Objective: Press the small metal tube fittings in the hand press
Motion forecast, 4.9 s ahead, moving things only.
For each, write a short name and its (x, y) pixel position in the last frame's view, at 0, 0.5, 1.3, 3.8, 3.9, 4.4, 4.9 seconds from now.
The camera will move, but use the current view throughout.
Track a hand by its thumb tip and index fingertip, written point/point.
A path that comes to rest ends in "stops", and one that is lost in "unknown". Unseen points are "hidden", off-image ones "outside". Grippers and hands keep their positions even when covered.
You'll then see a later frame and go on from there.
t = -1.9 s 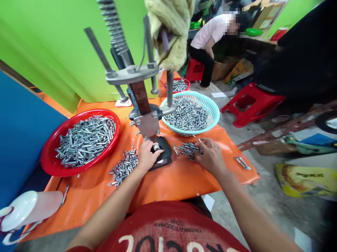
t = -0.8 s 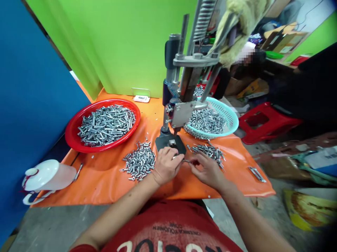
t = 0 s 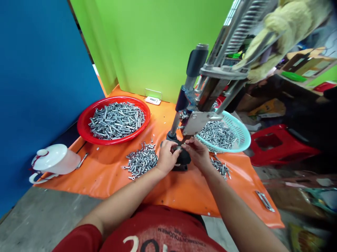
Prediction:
press lever wrapped in yellow cloth: (280, 39) (280, 39) (280, 39) (188, 144) (184, 142) (208, 177) outside
left hand: (179, 149)/(178, 146) (180, 149)/(180, 149) (180, 150)/(181, 149) (180, 153)/(176, 137) (181, 154)/(177, 139) (181, 147)/(181, 149) (183, 148)/(183, 149)
right hand: (183, 146)/(185, 144) (182, 146)/(184, 147) (180, 146)/(182, 146) (205, 161)/(205, 156) (202, 157)/(203, 153) (204, 157)/(204, 154) outside/(267, 92)

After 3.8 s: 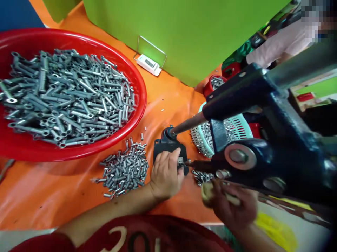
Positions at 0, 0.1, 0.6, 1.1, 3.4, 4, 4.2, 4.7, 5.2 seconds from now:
press lever wrapped in yellow cloth: (217, 193) (214, 191) (237, 234) hidden hidden hidden hidden hidden hidden
small metal tube fitting: (181, 162) (182, 163) (188, 164) (192, 171) hidden hidden hidden hidden hidden
left hand: (181, 168)/(182, 148) (183, 170)/(183, 150) (188, 167)/(186, 167) (194, 175)/(190, 171) (145, 181)/(151, 175) (145, 181)/(155, 177) (148, 177)/(153, 176) (170, 203)/(164, 190) (194, 214)/(190, 208)
right hand: (214, 189)/(218, 186) (212, 184)/(216, 182) (230, 206)/(230, 201) unknown

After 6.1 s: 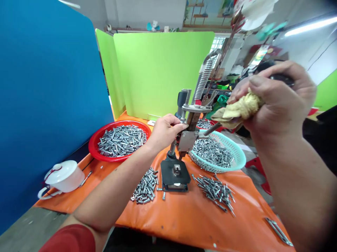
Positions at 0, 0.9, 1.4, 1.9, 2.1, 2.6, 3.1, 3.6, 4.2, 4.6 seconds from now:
press lever wrapped in yellow cloth: (242, 109) (241, 132) (213, 96) (222, 98) stops
small metal tube fitting: hidden hidden hidden hidden hidden (181, 185) (176, 168) (176, 169) (185, 189) (182, 180)
left hand: (186, 125)/(182, 130) (186, 123)/(182, 128) (185, 169)/(181, 166) (191, 193)/(185, 195) (191, 196)/(185, 200) (182, 194)/(179, 185) (176, 174)/(178, 165) (176, 170)/(178, 167) (190, 184)/(187, 189) (184, 184)/(185, 186)
right hand: (252, 85)/(257, 87) (271, 105)/(275, 111) (220, 61)/(219, 69) (185, 194)/(184, 190) (189, 197)/(187, 195) (190, 186)/(188, 183) (179, 169)/(176, 167) (213, 178)/(214, 181) (191, 197)/(186, 192) (183, 182)/(182, 179)

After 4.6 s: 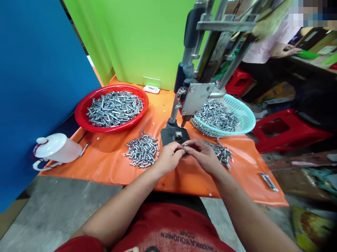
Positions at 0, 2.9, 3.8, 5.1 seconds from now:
press lever wrapped in yellow cloth: (271, 21) (216, 147) (293, 78) (273, 17)
small metal tube fitting: (183, 147) (179, 136) hidden hidden
left hand: (185, 150)/(186, 152) (181, 138)/(181, 133) (170, 150)/(168, 150) (176, 138)/(177, 133)
right hand: (185, 148)/(183, 146) (216, 140)/(211, 135) (305, 51)/(252, 68) (182, 135)/(180, 132)

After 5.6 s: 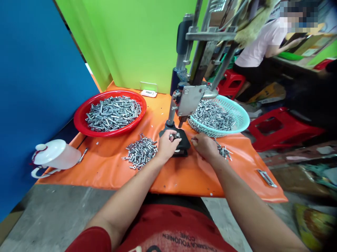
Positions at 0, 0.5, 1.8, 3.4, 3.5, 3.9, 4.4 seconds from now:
press lever wrapped in yellow cloth: (254, 24) (254, 24) hidden (232, 155) (240, 117) outside outside
small metal tube fitting: (174, 137) (178, 134) (177, 135) (177, 136) (174, 140) (155, 141) hidden
left hand: (180, 139)/(177, 134) (179, 137)/(178, 135) (179, 135)/(179, 135) (181, 136)/(178, 138) (176, 133)/(176, 137) (154, 127)/(161, 135) (80, 119)/(59, 109)
right hand: (193, 139)/(193, 141) (181, 131)/(180, 129) unknown

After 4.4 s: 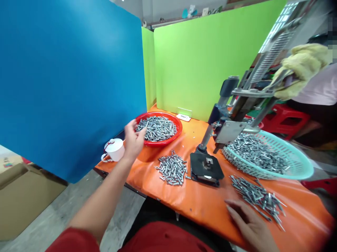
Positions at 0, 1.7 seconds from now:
right hand: (227, 208)/(225, 202) (237, 206)/(229, 180)

